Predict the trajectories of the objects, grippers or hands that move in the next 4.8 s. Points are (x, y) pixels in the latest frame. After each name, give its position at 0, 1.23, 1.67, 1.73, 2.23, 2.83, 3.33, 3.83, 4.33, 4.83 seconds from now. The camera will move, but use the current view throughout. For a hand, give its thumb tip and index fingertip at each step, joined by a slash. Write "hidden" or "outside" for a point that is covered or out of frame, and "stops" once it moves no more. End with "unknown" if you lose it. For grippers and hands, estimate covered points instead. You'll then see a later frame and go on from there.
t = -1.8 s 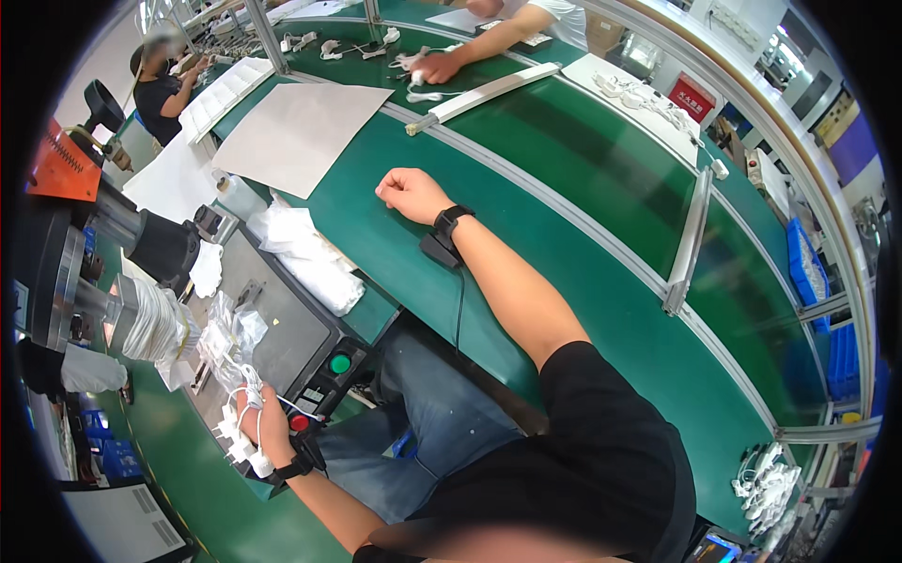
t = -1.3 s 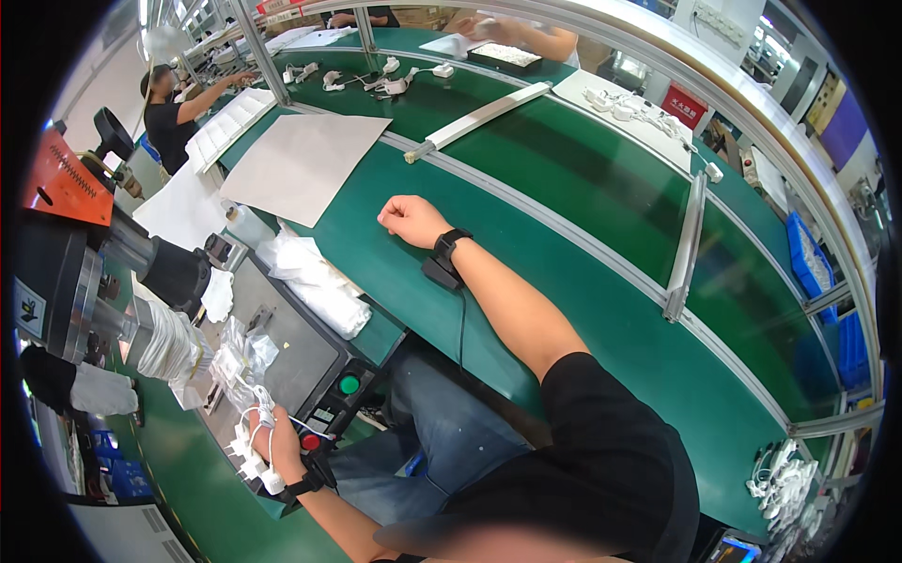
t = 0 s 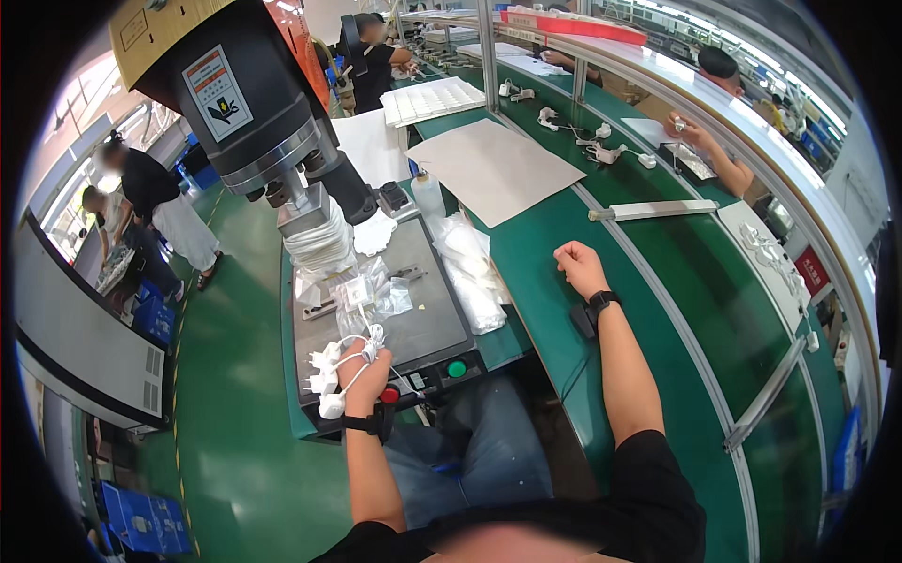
bunch of white corded chargers: (341, 370) (341, 370) (341, 372) (341, 372) (340, 373) (329, 370) (324, 373) (330, 373) (332, 354) (275, 446)
white charger with bundled cord: hidden hidden (710, 246) (710, 246) (710, 246) (710, 246) (714, 263) (732, 261) (699, 269) (388, 283)
left hand: (382, 353)/(376, 348) (382, 353)/(376, 347) (381, 353)/(376, 345) (381, 353)/(376, 345) (380, 354)/(374, 347) (374, 353)/(370, 348) (369, 353)/(361, 347) (383, 346)/(369, 346) (345, 347)/(356, 345) (268, 473)/(248, 420)

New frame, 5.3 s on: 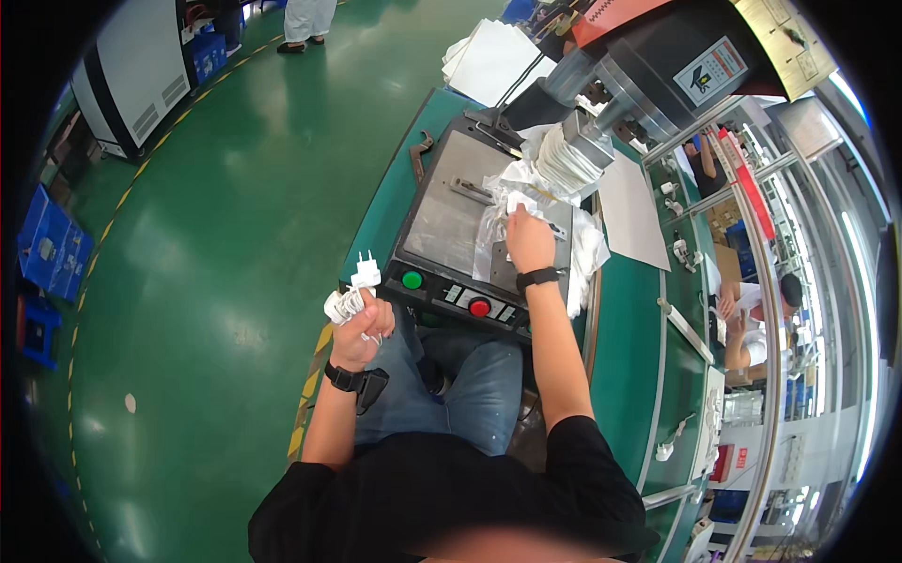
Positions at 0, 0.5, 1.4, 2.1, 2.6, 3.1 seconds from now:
bunch of white corded chargers: (354, 293) (362, 298) (373, 305) (722, 435) outside outside
white charger with bundled cord: (519, 208) (522, 208) (536, 245) (536, 245) (522, 234) (523, 224)
white charger with bundled cord: (668, 446) (668, 446) (668, 446) (668, 446) (668, 446) (727, 435)
left hand: (368, 309)/(366, 318) (409, 292)/(403, 294) (426, 299)/(426, 275) (584, 388)/(586, 376) (497, 230)/(493, 231) (499, 221)/(504, 227)
right hand: (514, 216)/(519, 210) (510, 222)/(518, 209) (413, 331)/(415, 309) (705, 468)/(722, 449) (673, 531)/(675, 538) (676, 459)/(677, 453)

